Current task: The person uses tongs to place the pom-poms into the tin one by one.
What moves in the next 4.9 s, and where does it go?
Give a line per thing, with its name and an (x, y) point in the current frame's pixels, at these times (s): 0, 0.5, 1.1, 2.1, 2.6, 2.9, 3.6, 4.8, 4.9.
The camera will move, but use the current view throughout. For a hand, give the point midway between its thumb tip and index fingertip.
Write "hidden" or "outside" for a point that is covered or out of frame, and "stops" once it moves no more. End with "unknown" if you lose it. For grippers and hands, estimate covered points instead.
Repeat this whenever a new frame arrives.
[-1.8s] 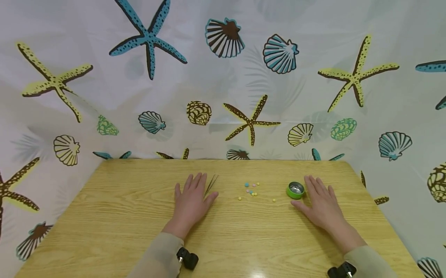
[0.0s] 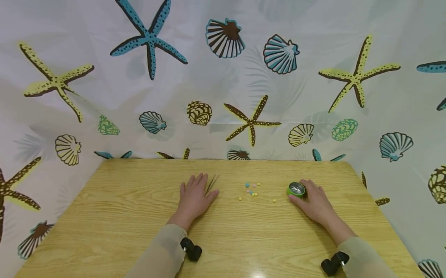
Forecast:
metal tweezers: (210, 185) (210, 185) (210, 184) (214, 186) (212, 185) (212, 183) (211, 182) (224, 189) (225, 190)
left hand: (202, 178) (202, 180) (203, 180) (204, 183) (202, 182) (202, 179) (202, 177) (217, 184) (217, 185)

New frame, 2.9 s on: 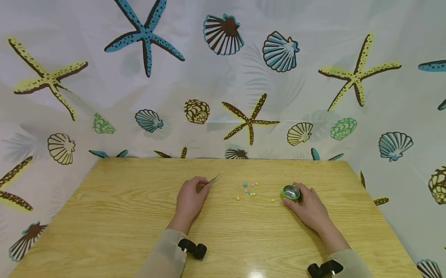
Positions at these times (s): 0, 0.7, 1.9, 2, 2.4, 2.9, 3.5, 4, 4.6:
metal tweezers: (210, 182) (209, 181) (222, 189) (223, 190) (224, 193) (223, 196) (223, 194) (229, 189) (246, 188)
yellow pom-pom: (238, 198) (238, 198) (238, 198) (238, 198) (238, 198) (238, 198) (238, 196) (245, 188) (262, 187)
left hand: (200, 179) (200, 177) (214, 184) (215, 185) (214, 190) (214, 192) (214, 190) (219, 185) (235, 183)

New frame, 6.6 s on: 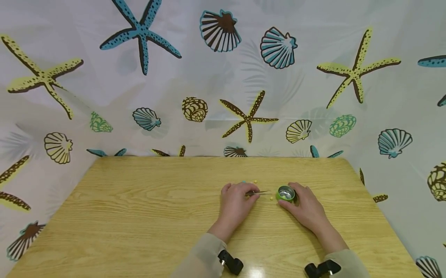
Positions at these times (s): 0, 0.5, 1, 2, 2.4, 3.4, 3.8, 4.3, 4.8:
metal tweezers: (257, 193) (258, 196) (258, 197) (259, 196) (259, 195) (244, 187) (248, 188) (254, 191) (250, 188)
small green tin: (286, 194) (286, 194) (286, 194) (286, 194) (286, 194) (271, 193) stops
yellow pom-pom: (271, 198) (271, 198) (271, 198) (273, 197) (273, 196) (259, 186) (264, 187) (268, 191) (270, 197)
left hand: (245, 188) (245, 191) (244, 192) (244, 191) (244, 191) (232, 182) (235, 183) (241, 186) (238, 183)
right hand: (266, 187) (266, 187) (266, 186) (266, 187) (266, 187) (252, 186) stops

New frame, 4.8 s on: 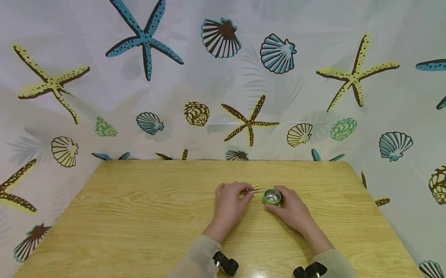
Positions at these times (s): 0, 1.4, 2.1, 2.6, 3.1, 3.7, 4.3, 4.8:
metal tweezers: (252, 191) (233, 187) (232, 188) (232, 188) (232, 185) (240, 183) (255, 190) (257, 194)
large blue pom-pom: (245, 186) (245, 186) (243, 186) (243, 187) (244, 182) (253, 181) (268, 189) (269, 193)
left hand: (239, 186) (224, 181) (223, 183) (222, 183) (222, 180) (230, 179) (243, 185) (245, 188)

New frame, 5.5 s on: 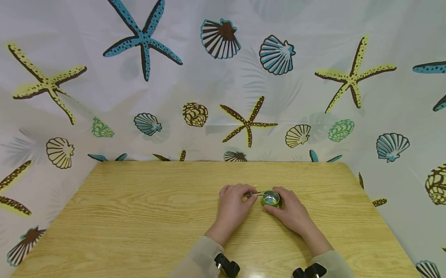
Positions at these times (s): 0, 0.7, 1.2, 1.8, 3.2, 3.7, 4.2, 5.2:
metal tweezers: (256, 194) (241, 185) (243, 182) (244, 183) (244, 184) (243, 183) (244, 184) (254, 194)
yellow pom-pom: (255, 185) (255, 185) (255, 185) (255, 185) (255, 185) (254, 183) (256, 183) (269, 194)
left hand: (242, 189) (230, 181) (230, 178) (232, 180) (232, 180) (230, 179) (231, 180) (241, 189)

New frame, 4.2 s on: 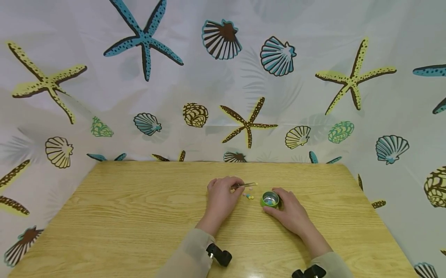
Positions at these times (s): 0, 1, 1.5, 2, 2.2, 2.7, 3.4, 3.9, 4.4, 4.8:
metal tweezers: (243, 185) (254, 195) (253, 196) (253, 198) (252, 197) (248, 193) (239, 186) stops
yellow pom-pom: (256, 184) (268, 195) (267, 197) (267, 201) stops
left hand: (231, 181) (241, 190) (240, 191) (239, 192) (238, 192) (235, 188) (227, 182) stops

